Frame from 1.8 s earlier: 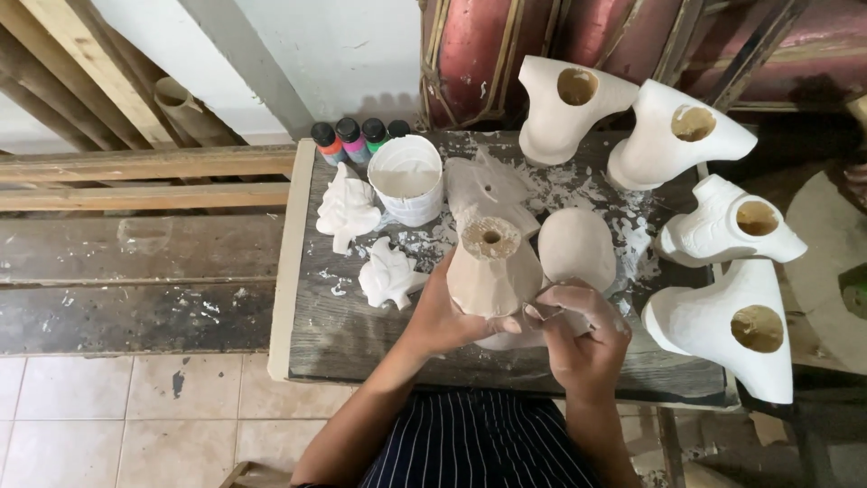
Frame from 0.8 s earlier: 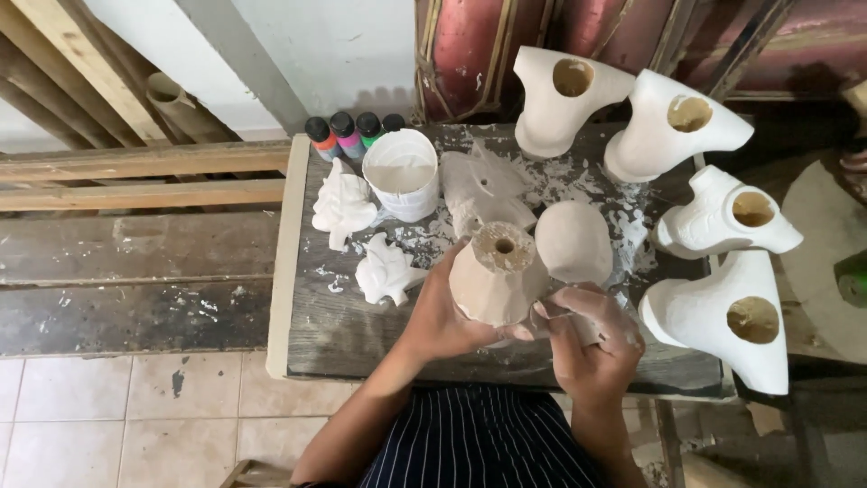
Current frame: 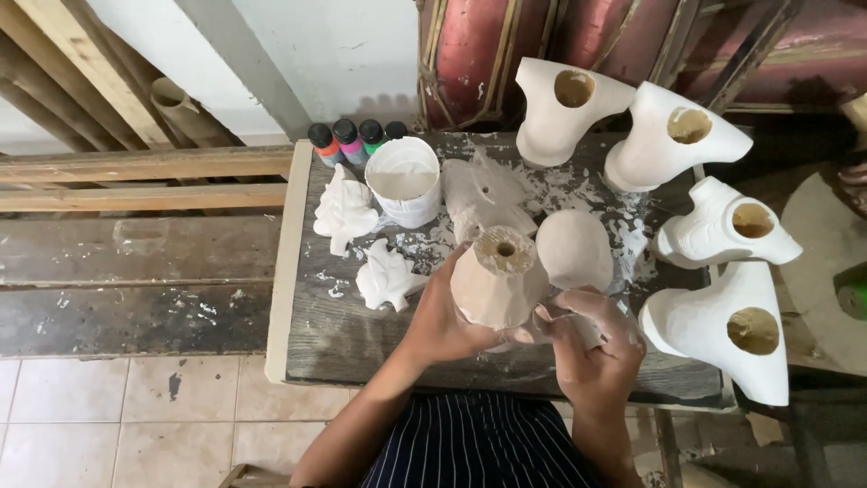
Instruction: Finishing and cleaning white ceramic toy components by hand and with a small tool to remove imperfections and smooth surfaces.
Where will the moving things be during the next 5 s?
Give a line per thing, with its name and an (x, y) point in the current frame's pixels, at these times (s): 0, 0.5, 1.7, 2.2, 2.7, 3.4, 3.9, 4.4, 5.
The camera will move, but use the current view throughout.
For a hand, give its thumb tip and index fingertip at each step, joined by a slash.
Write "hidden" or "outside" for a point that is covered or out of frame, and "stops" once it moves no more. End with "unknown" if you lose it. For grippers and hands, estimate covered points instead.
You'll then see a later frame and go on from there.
white puppet torso with bare tapered base: (500, 291) (496, 290) (497, 298) (493, 297) (493, 292) (528, 290) (554, 235) (559, 244) (571, 233)
left hand: (520, 339)/(487, 238) (518, 335)/(501, 242) (521, 330)/(516, 251) (505, 334)/(503, 249) (526, 356)/(485, 257) (541, 338)/(527, 252) (535, 349)/(473, 246) (481, 312)/(435, 247) (456, 285)/(422, 257)
right hand: (554, 311)/(557, 304) (561, 309)/(559, 302) (559, 295)/(549, 294) (569, 291)/(567, 288) (564, 317)/(575, 304) (570, 335)/(588, 283) (612, 321)/(650, 286) (608, 288)/(592, 243) (601, 280)/(585, 254)

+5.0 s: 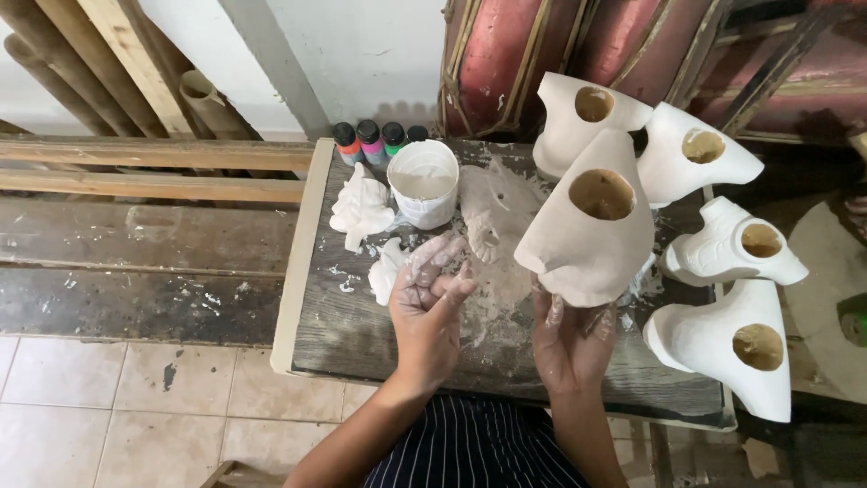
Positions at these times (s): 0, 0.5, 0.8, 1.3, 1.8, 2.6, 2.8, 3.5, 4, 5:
white puppet torso with bare tapered base: (585, 241) (596, 241) (598, 239) (590, 236) (579, 235) (505, 240) (501, 240) (482, 235) (491, 234) (489, 237)
small piece of sandpaper: hidden hidden hidden hidden hidden (598, 310) (598, 310) (567, 275) (569, 267) (561, 270)
left hand: (474, 281)/(443, 252) (480, 280)/(472, 240) (479, 273)/(481, 242) (497, 285)/(497, 264) (515, 281)/(524, 259) (565, 292)/(527, 240) (557, 292)/(517, 229) (538, 286)/(498, 224) (553, 286)/(526, 236) (543, 288)/(527, 256)
right hand: (612, 289)/(598, 263) (606, 292)/(591, 263) (609, 292)/(599, 265) (612, 284)/(600, 256) (618, 281)/(601, 254) (588, 291)/(600, 272) (574, 293)/(631, 284) (563, 291)/(571, 271) (572, 274)/(575, 267) (577, 284)/(575, 277)

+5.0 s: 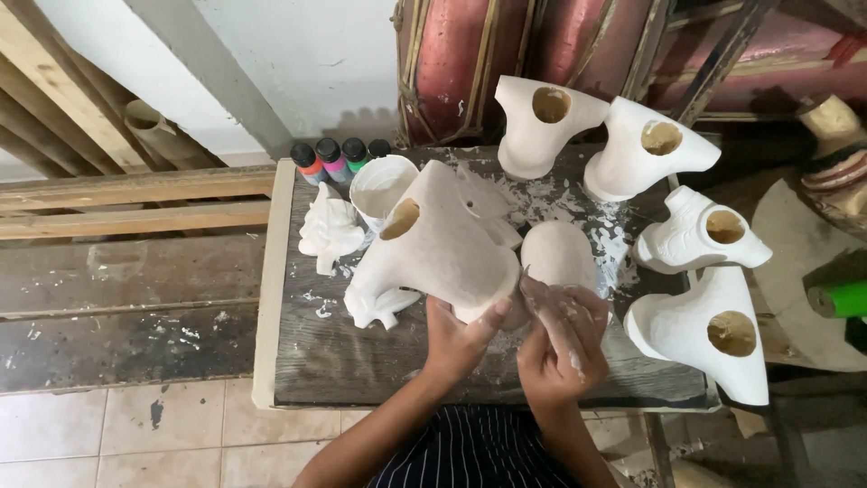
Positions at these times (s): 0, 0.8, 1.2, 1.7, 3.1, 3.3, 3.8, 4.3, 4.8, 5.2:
white puppet torso with bare tapered base: (452, 258) (469, 266) (471, 264) (469, 256) (473, 264) (478, 263) (475, 257) stops
small piece of sandpaper: (527, 286) (548, 289) (548, 296) (545, 288) (553, 289) (555, 290) (545, 298) (569, 280) (547, 287) (547, 287)
left hand: (511, 306)/(495, 271) (526, 321)/(510, 277) (519, 313)/(507, 273) (518, 309)/(513, 271) (523, 314)/(514, 273) (528, 322)/(510, 268) (527, 310)/(518, 293) (525, 318)/(508, 278) (482, 314)/(509, 276) (527, 322)/(508, 262)
right hand: (545, 299)/(541, 293) (569, 297)/(550, 300) (569, 302)/(553, 304) (559, 302)/(553, 301) (568, 303)/(558, 301) (575, 304)/(565, 303) (562, 311)/(552, 314) (580, 294)/(580, 291) (559, 300)/(556, 299) (553, 300)/(556, 296)

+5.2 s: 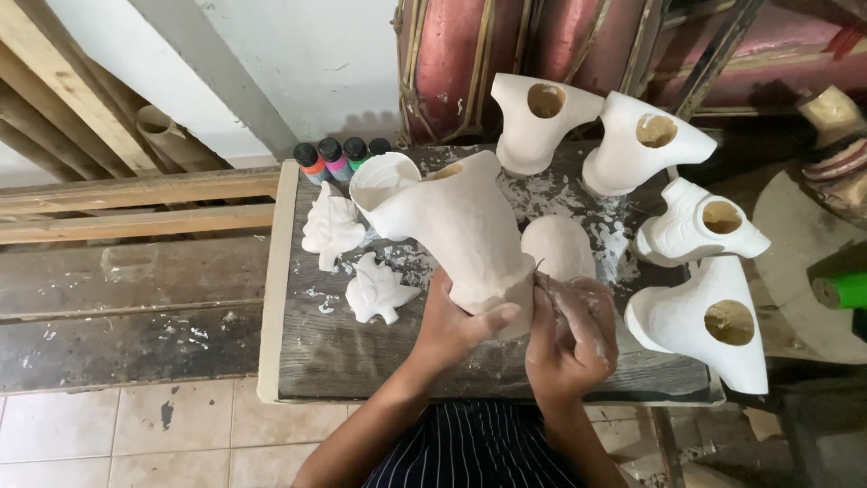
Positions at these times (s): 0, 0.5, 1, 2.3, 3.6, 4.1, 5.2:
white puppet torso with bare tapered base: (470, 244) (472, 243) (476, 238) (479, 211) (465, 198) (480, 195) (477, 198)
small piece of sandpaper: (539, 274) (543, 270) (545, 262) (519, 267) (499, 267) (520, 238) (509, 247)
left hand: (517, 306)/(502, 251) (543, 332)/(501, 251) (509, 314)/(489, 253) (474, 235)/(488, 223) (460, 207)/(464, 211) (477, 216)/(484, 215) (479, 219)/(472, 207)
right hand: (545, 287)/(548, 282) (548, 284)/(556, 280) (553, 287)/(552, 277) (522, 297)/(505, 284) (514, 292)/(498, 282) (526, 274)/(512, 262) (519, 269)/(503, 262)

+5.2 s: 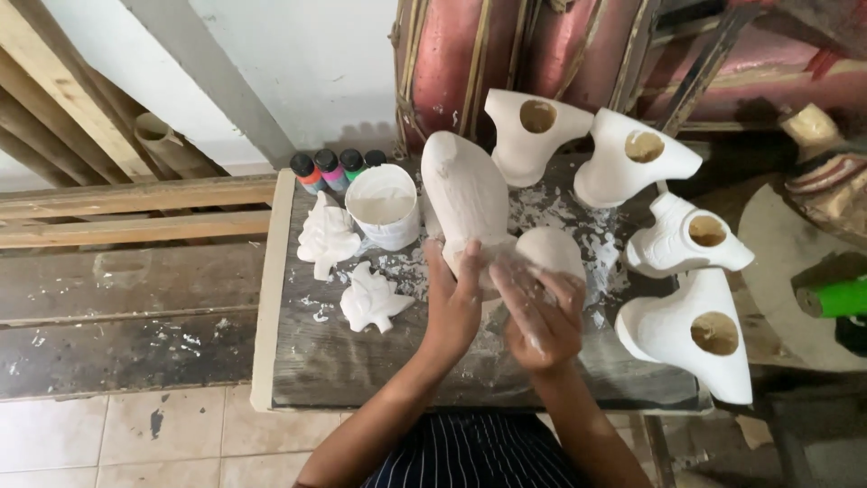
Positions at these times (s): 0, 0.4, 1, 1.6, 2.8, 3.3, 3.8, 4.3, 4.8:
white puppet torso with bare tapered base: (469, 210) (470, 200) (460, 202) (458, 205) (450, 202) (457, 197) (469, 198) (457, 196) (470, 198)
small piece of sandpaper: (500, 259) (505, 254) (501, 249) (497, 259) (491, 252) (495, 264) (504, 243) (495, 261) (519, 238)
left hand: (471, 231)/(464, 219) (488, 222)/(447, 207) (478, 228)/(434, 211) (488, 225)/(461, 213) (474, 220)/(432, 203) (457, 214)/(441, 206) (450, 223)/(460, 215) (447, 215)/(451, 206) (448, 221)/(460, 209)
right hand: (510, 280)/(495, 274) (504, 282)/(493, 275) (507, 278)/(491, 276) (509, 273)/(495, 274) (503, 281)/(479, 275) (513, 287)/(494, 282) (519, 266)/(506, 261) (517, 287)/(496, 283) (532, 263)/(515, 255)

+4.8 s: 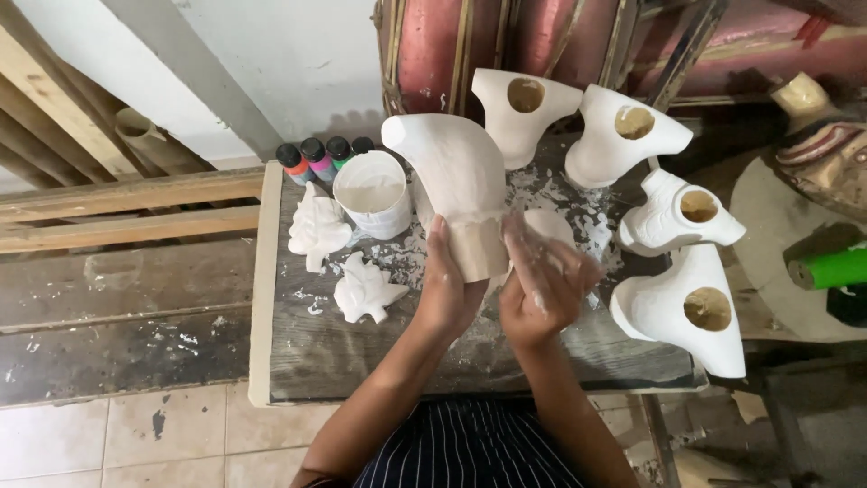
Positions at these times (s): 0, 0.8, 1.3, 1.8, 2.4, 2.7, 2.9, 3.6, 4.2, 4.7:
small piece of sandpaper: (509, 226) (497, 259) (507, 231) (501, 260) (515, 244) (520, 234) (515, 246) (501, 246) (521, 265) hidden
left hand: (438, 210)/(451, 199) (436, 206)/(458, 191) (437, 217)/(454, 201) (431, 213)/(459, 196) (435, 219)/(440, 198) (446, 220)/(430, 200) (473, 222)/(447, 196) (462, 210)/(457, 200) (431, 200)/(447, 190) (432, 204)/(447, 182)
right hand: (523, 251)/(506, 244) (512, 268)/(492, 263) (522, 255)/(503, 249) (514, 277)/(493, 270) (532, 266)/(510, 260) (535, 262)/(515, 251) (527, 267)/(511, 258) (512, 270)/(488, 261) (532, 266)/(546, 223) (476, 309)/(438, 289)

